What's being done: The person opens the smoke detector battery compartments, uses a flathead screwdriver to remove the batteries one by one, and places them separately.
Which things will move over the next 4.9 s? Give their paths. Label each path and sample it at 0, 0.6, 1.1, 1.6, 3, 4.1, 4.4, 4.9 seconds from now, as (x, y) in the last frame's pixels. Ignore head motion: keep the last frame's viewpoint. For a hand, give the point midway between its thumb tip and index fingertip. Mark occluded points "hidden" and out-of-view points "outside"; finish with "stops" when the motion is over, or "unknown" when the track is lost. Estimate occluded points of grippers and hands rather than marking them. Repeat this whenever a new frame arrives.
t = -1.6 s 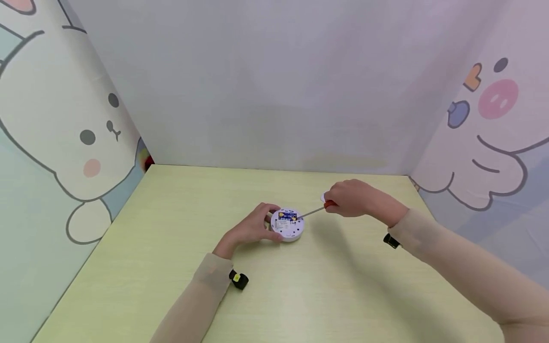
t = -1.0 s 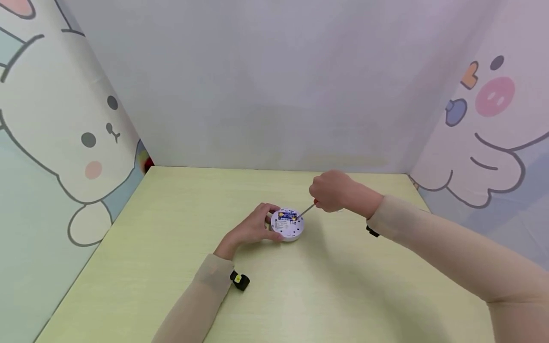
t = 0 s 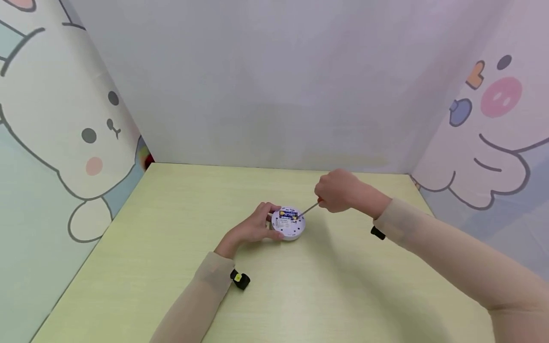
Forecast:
orange-handled flathead screwdriver: (319, 202) (329, 206) (332, 214) (332, 218) (330, 221) (333, 223) (340, 218) (333, 194)
right hand: (327, 206) (336, 214) (339, 221) (335, 227) (333, 230) (338, 232) (344, 227) (335, 202)

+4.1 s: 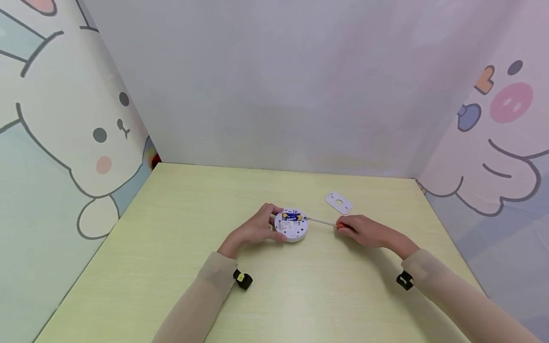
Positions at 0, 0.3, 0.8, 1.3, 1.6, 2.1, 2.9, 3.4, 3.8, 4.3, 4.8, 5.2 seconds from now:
orange-handled flathead screwdriver: (338, 226) (345, 221) (338, 197) stops
right hand: (343, 235) (348, 230) (340, 205) stops

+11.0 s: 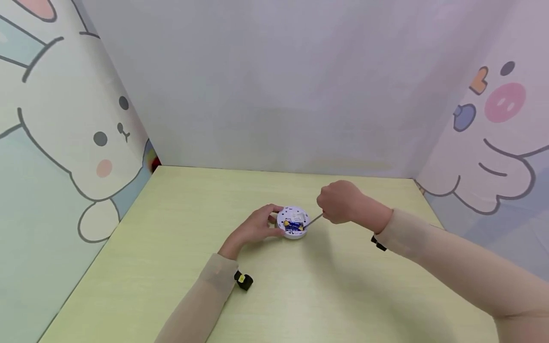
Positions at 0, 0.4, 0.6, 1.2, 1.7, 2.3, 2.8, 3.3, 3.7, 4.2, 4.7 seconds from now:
orange-handled flathead screwdriver: (323, 213) (319, 213) (322, 212) (332, 214) (336, 217) (338, 224) (337, 229) stops
right hand: (332, 214) (327, 213) (330, 215) (339, 219) (343, 224) (342, 232) (340, 238) stops

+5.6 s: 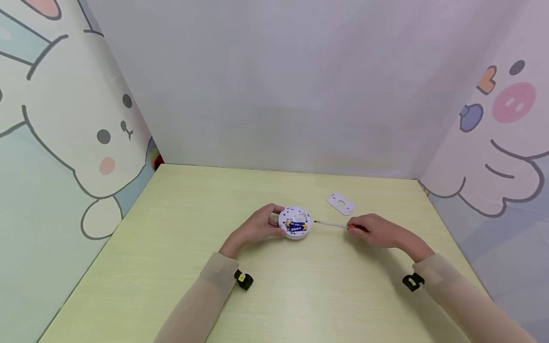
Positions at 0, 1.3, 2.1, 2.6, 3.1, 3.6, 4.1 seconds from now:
orange-handled flathead screwdriver: (349, 227) (365, 198) stops
right hand: (352, 236) (368, 202) (370, 202) (370, 201) (359, 192) (333, 194) (315, 211)

